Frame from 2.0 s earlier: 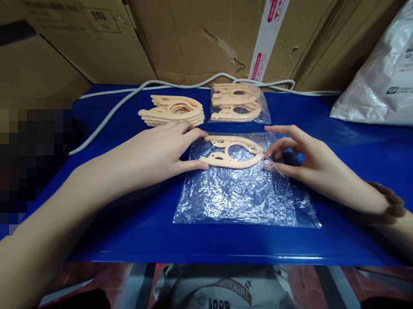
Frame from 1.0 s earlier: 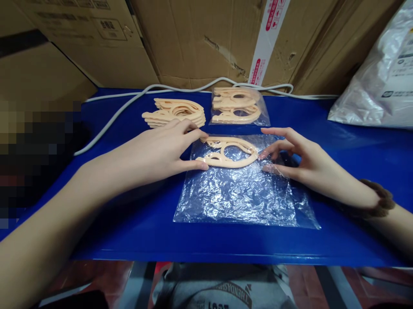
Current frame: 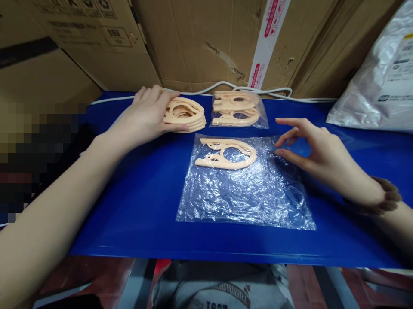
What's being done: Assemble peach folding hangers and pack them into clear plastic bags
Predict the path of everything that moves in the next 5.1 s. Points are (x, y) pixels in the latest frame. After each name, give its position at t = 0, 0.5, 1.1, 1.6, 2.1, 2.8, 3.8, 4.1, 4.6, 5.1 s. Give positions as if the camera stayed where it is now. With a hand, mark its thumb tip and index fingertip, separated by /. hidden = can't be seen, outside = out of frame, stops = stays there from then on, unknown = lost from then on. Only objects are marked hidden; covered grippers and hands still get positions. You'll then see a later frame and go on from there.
peach folding hanger: (179, 110) (247, 167) (244, 161) (244, 163) (265, 163) (295, 170) (308, 178) (283, 187) (266, 190) (238, 193)
left hand: (193, 117)/(179, 92) (254, 195)/(252, 132) (241, 191)/(247, 130) (236, 182)/(244, 131) (250, 206)/(250, 131) (205, 206)/(220, 143) unknown
right hand: (278, 150)/(272, 121) (273, 166)/(273, 148) (274, 163)/(271, 144) (272, 164)/(266, 145) (270, 184)/(263, 138) (305, 186)/(283, 154) (317, 191)/(292, 156) (293, 204)/(269, 165) (295, 200)/(273, 157) (277, 195)/(255, 157)

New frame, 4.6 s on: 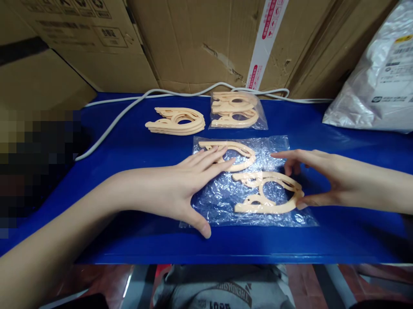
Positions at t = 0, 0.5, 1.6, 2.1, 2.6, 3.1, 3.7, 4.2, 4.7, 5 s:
peach folding hanger: (267, 192) (240, 196) (228, 195) stops
peach folding hanger: (176, 118) (176, 118) (176, 118) (176, 118) (176, 118) (176, 118) (176, 118) (176, 118) (172, 118) (210, 130)
left hand: (215, 232)/(234, 156) (224, 221)/(233, 158) (223, 218)/(231, 159) (217, 193)/(224, 137) (215, 177)/(220, 143) (215, 182)/(220, 144) (214, 183)/(218, 144) (201, 132)/(193, 105) (188, 134)/(175, 101) (220, 155)/(207, 109)
right hand: (295, 201)/(273, 159) (279, 196)/(256, 159) (275, 183)/(254, 157) (276, 161)/(261, 149) (277, 165)/(260, 142) (272, 180)/(255, 142) (272, 179)/(255, 144) (279, 158)/(270, 146) (281, 160)/(275, 155) (283, 157)/(277, 138)

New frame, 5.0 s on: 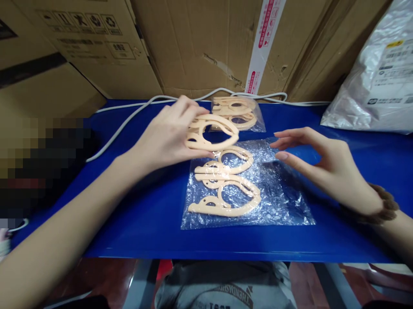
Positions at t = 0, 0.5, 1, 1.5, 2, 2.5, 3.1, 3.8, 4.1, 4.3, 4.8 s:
peach folding hanger: (208, 132) (245, 162) (244, 161) (245, 163) (247, 164) (268, 155) (289, 165) (252, 162) (236, 160) (230, 159) (227, 158)
left hand: (218, 155)/(206, 113) (242, 190)/(244, 134) (237, 184)/(243, 134) (239, 185)/(244, 136) (240, 185)/(248, 137) (243, 179)/(244, 132) (199, 147)/(193, 151) (195, 146)/(199, 146) (191, 146)/(200, 145) stops
right hand: (277, 156)/(272, 139) (273, 163)/(272, 135) (272, 162)/(270, 137) (272, 166)/(270, 139) (271, 169)/(269, 139) (276, 180)/(271, 127) (302, 178)/(282, 147) (267, 182)/(259, 142) (259, 175)/(256, 139) (250, 172)/(248, 138) (246, 169)/(242, 137)

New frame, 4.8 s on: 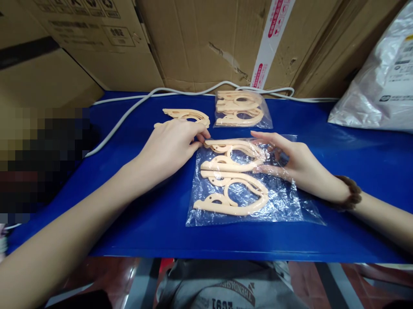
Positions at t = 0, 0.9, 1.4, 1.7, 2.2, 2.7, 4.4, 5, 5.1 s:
peach folding hanger: (185, 117) (185, 117) (185, 117) (185, 117) (185, 117) (180, 118) (333, 157) (280, 191) (276, 191)
left hand: (196, 141)/(206, 140) (196, 129)/(205, 127) (211, 141)/(209, 143) (207, 135)/(212, 136) (195, 134)/(186, 107) (190, 130)/(181, 102) (193, 200)/(222, 131) (194, 208)/(223, 143) (194, 207)/(223, 143)
right hand: (254, 168)/(249, 134) (253, 168)/(250, 133) (252, 170)/(250, 135) (252, 168)/(250, 135) (252, 169)/(250, 135) (271, 159)/(264, 125) (335, 173)/(324, 114) (295, 213)/(271, 151) (294, 211)/(271, 148)

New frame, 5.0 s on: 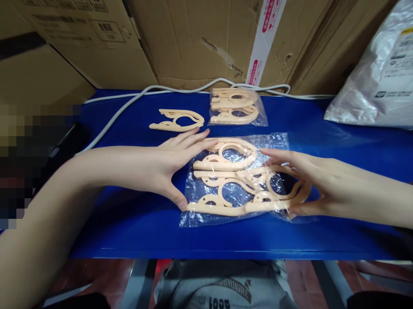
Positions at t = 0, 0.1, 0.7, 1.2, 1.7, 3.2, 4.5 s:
peach folding hanger: (274, 189) (270, 189) (245, 192) (234, 193) (227, 192) (227, 196) (227, 196)
peach folding hanger: (177, 120) (177, 120) (177, 120) (177, 120) (177, 120) (178, 120) (270, 160)
left hand: (187, 207)/(217, 140) (187, 206)/(217, 140) (189, 205)/(216, 141) (189, 204)/(217, 140) (188, 204)/(217, 141) (180, 130)/(173, 104) (259, 192)/(271, 129)
right hand: (289, 211)/(264, 148) (288, 209)/(265, 144) (279, 204)/(253, 148) (277, 198)/(251, 152) (268, 200)/(244, 155) (280, 160)/(265, 133) (273, 187)/(289, 126)

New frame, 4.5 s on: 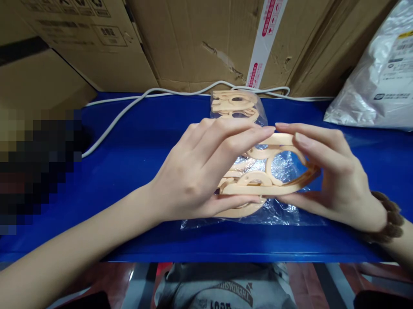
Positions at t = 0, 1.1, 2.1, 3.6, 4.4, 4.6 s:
peach folding hanger: (271, 164) (319, 158) (254, 169) (219, 153) stops
clear plastic bag: (258, 206) (258, 206) (258, 206) (258, 206) (265, 190) (264, 192)
left hand: (260, 195)/(272, 133) (240, 185)/(243, 135) (240, 183)/(244, 138) (250, 209)/(262, 168) (271, 240)/(272, 175) (276, 241)/(271, 175)
right hand: (275, 190)/(290, 131) (328, 169)/(305, 121) (285, 188)/(267, 136) (279, 151)/(280, 124) (282, 140)/(274, 118) (280, 142)/(269, 120)

